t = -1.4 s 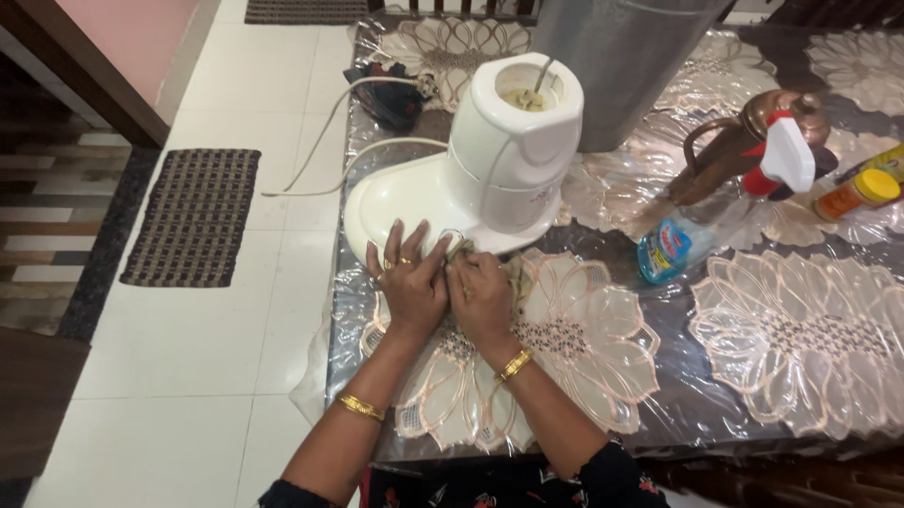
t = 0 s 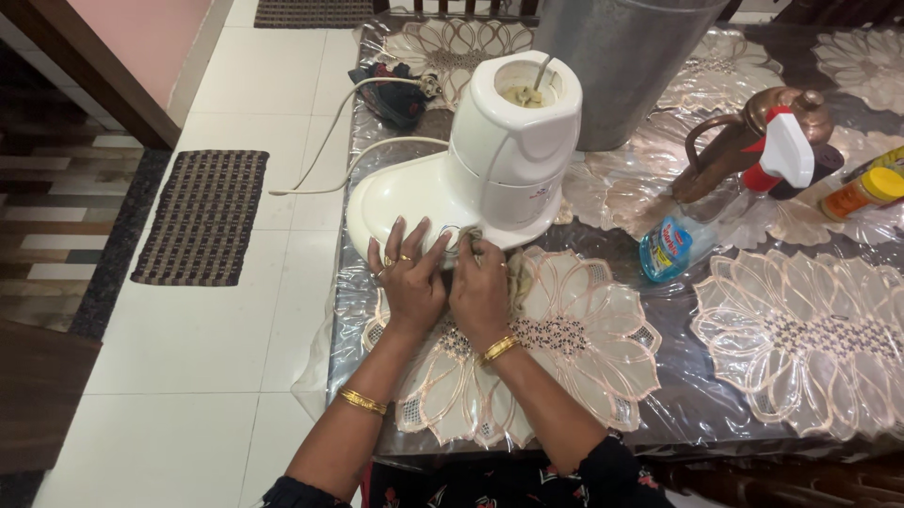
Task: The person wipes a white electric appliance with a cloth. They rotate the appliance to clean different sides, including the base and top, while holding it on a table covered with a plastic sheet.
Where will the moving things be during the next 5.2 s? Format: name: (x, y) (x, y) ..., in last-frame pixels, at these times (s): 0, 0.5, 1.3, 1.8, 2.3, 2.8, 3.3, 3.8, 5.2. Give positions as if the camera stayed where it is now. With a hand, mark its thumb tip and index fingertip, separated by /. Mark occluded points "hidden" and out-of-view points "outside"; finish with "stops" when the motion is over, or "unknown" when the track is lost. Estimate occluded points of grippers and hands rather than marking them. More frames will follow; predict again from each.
olive green cloth: (511, 277) (500, 305) (527, 303) (526, 280) (526, 269) (532, 263) (535, 255) (532, 270) (525, 263)
left hand: (434, 264)/(451, 237) (443, 258)/(452, 238) (530, 225)/(530, 235) (511, 196)/(524, 207) (511, 190)/(520, 196) (511, 183)/(514, 205) (515, 189)/(515, 207) (508, 226)/(511, 227) (511, 184)/(519, 199)
right hand: (459, 265)/(462, 235) (528, 271)/(507, 262) (548, 228)/(538, 234) (558, 195)/(539, 210) (565, 178)/(544, 186) (571, 169)/(553, 174) (572, 161)/(560, 168) (598, 229)/(589, 224) (548, 177)/(535, 194)

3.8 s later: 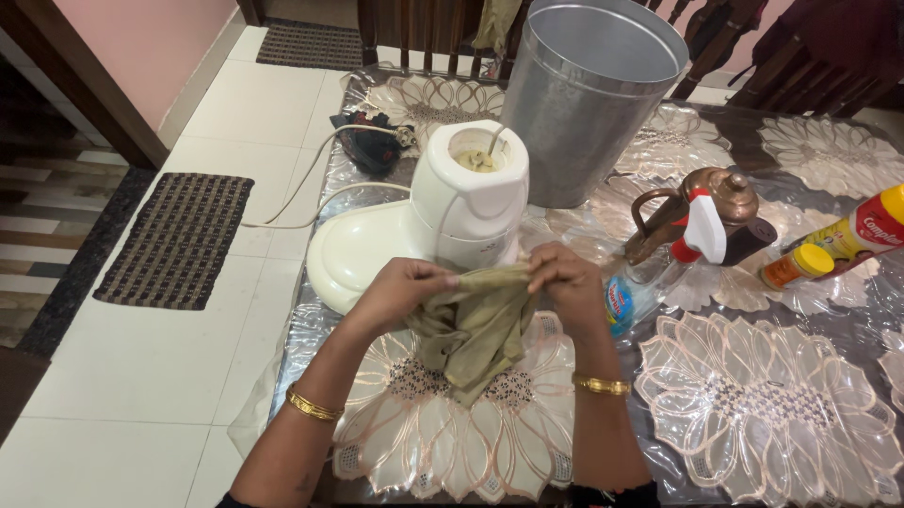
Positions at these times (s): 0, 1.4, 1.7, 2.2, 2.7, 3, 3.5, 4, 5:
olive green cloth: (476, 327) (471, 319) (473, 316) (474, 316) (474, 316) (476, 315) (474, 314) (473, 315) (461, 313)
left hand: (453, 283)/(458, 283) (460, 243)/(468, 257) (455, 242)/(467, 247) (447, 242)/(459, 250) (442, 235)/(456, 244) (446, 245)/(455, 259) (442, 236)/(448, 247) (434, 242)/(440, 251) (401, 242)/(412, 253)
right hand: (542, 290)/(532, 285) (496, 238)/(484, 252) (505, 232)/(488, 241) (513, 230)/(502, 239) (515, 228)/(501, 232) (523, 218)/(512, 224) (526, 216)/(520, 222) (525, 218)/(519, 220) (528, 228)/(519, 234)

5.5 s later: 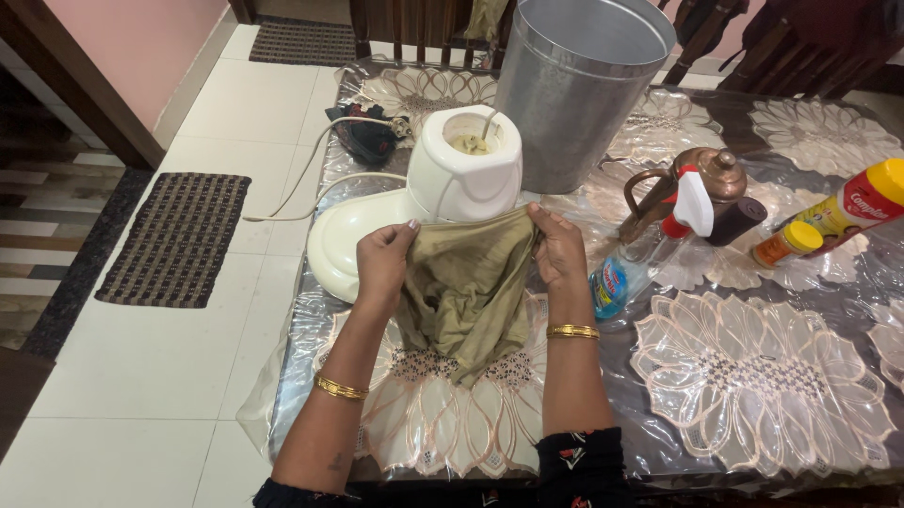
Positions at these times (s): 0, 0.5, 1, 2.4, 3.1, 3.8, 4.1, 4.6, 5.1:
olive green cloth: (468, 291) (467, 290) (473, 288) (470, 289) (466, 287) (457, 293) (469, 291) (486, 315) (473, 316)
left hand: (413, 223)/(422, 234) (417, 219)/(423, 229) (427, 215)/(427, 230) (415, 206)/(413, 215) (414, 209)/(412, 213) (400, 206)/(393, 209) (413, 241)/(410, 245) (416, 325)/(415, 326) (407, 289)/(403, 282)
right hand: (535, 205)/(527, 209) (534, 195)/(525, 197) (545, 194)/(541, 194) (537, 193)/(534, 194) (539, 194)/(535, 204) (523, 205)/(521, 209) (543, 212)/(547, 213) (582, 262)/(575, 253) (550, 252)/(547, 248)

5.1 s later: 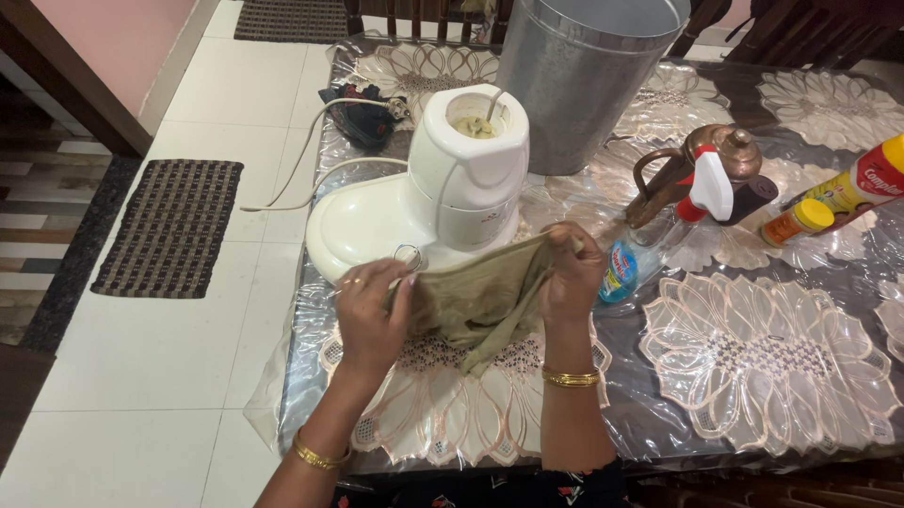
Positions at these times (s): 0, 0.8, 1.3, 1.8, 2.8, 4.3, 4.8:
olive green cloth: (480, 301) (486, 318) (456, 312) (521, 239) (509, 228) (459, 191) (457, 149)
left hand: (411, 275)/(407, 267) (482, 276)/(485, 275) (406, 242)/(408, 249) (431, 166)/(438, 139) (429, 126)/(448, 128) (440, 221)/(394, 139) (394, 190)/(383, 134)
right hand: (559, 233)/(555, 229) (497, 258)/(497, 240) (480, 334)/(491, 306) (561, 202)/(562, 182) (458, 241)/(438, 231) (443, 209)/(442, 183) (408, 178)/(402, 147)

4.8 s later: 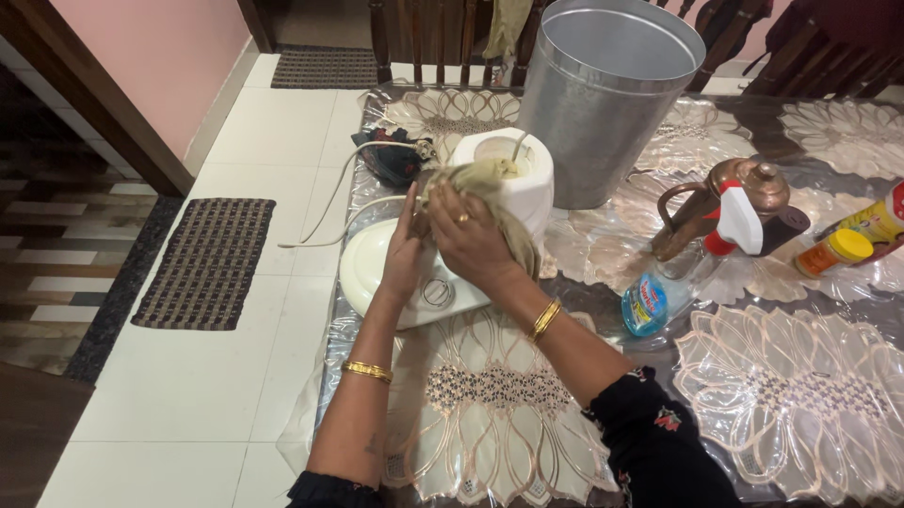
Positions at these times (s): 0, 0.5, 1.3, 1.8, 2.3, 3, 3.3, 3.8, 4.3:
olive green cloth: (487, 198) (489, 283) (506, 281) (513, 279) (486, 305) (469, 268) (466, 288) (527, 309) (528, 253)
left hand: (427, 237)/(417, 185) (425, 220)/(419, 190) (468, 238)/(432, 186) (472, 241)/(430, 186) (473, 244)/(431, 188) (468, 247)/(433, 188) (464, 252)/(434, 191) (471, 252)/(434, 192) (472, 249)/(432, 192)
right hand: (441, 226)/(436, 197) (457, 295)/(446, 274) (522, 201)/(540, 167) (563, 184)/(548, 179) (501, 283)/(527, 259) (469, 260)/(479, 235) (470, 285)/(477, 257) (559, 290)/(565, 271) (568, 187)/(556, 172)

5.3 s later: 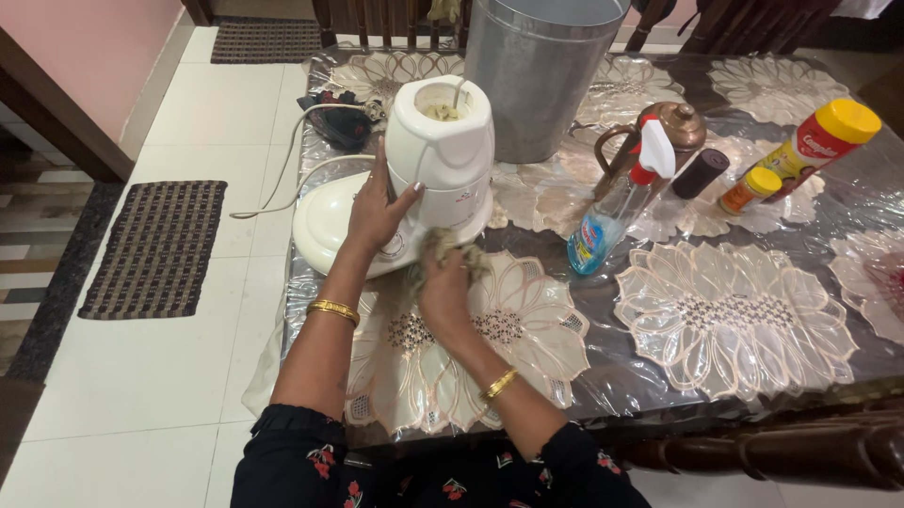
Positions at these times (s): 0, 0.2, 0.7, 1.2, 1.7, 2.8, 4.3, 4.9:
olive green cloth: (441, 261) (418, 283) (470, 272) (471, 244) (459, 281) (441, 264) (422, 266) (395, 233)
left hand: (422, 188)/(377, 134) (423, 188)/(381, 133) (422, 190)/(378, 134) (422, 188)/(377, 134) (402, 229)/(374, 190) (411, 268)/(388, 215) (349, 255)/(343, 215) (355, 248)/(361, 222)
right hand: (425, 273)/(427, 234) (418, 286)/(412, 248) (490, 213)/(493, 200) (450, 258)/(460, 236) (474, 253)/(467, 232) (457, 243)/(446, 216) (430, 258)/(408, 228) (403, 245)/(393, 228)

